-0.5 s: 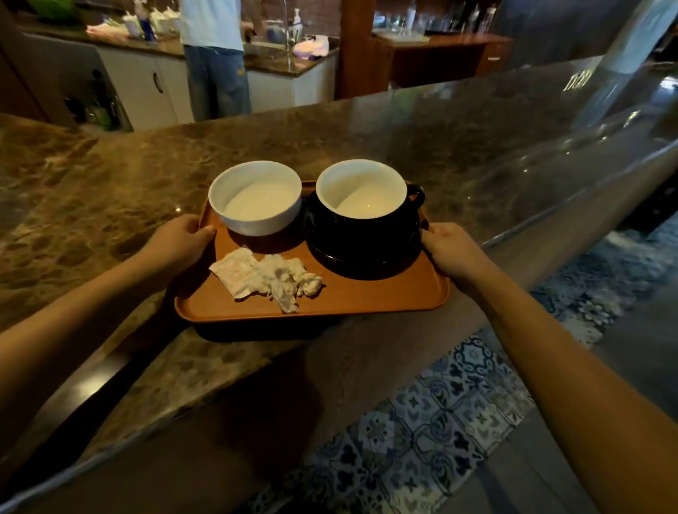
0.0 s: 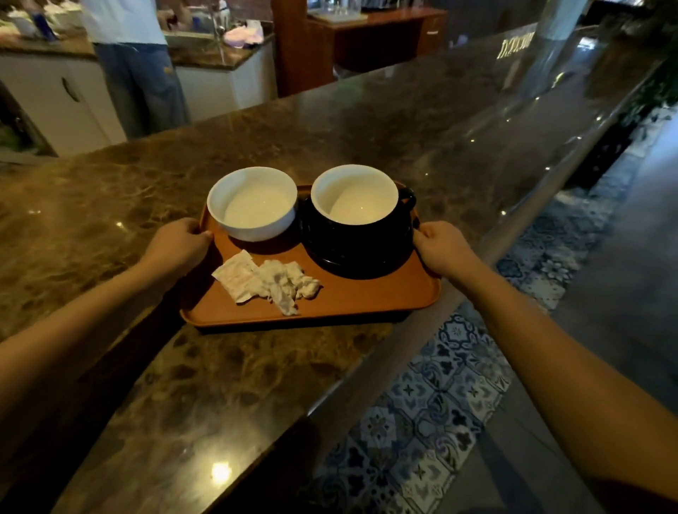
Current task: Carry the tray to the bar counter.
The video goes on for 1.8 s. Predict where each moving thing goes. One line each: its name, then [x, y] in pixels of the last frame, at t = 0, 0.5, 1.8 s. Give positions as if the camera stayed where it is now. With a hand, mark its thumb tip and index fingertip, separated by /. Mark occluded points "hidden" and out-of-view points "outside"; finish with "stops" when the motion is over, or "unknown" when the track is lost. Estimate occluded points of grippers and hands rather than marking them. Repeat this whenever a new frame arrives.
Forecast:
orange tray with bowl, cup, saucer and napkins: [310, 269] [318, 251] [328, 237]
left hand: [209, 229]/[207, 234] [227, 211]/[220, 223] [240, 206]/[225, 223]
right hand: [410, 228]/[429, 246] [413, 214]/[423, 244] [419, 204]/[430, 227]

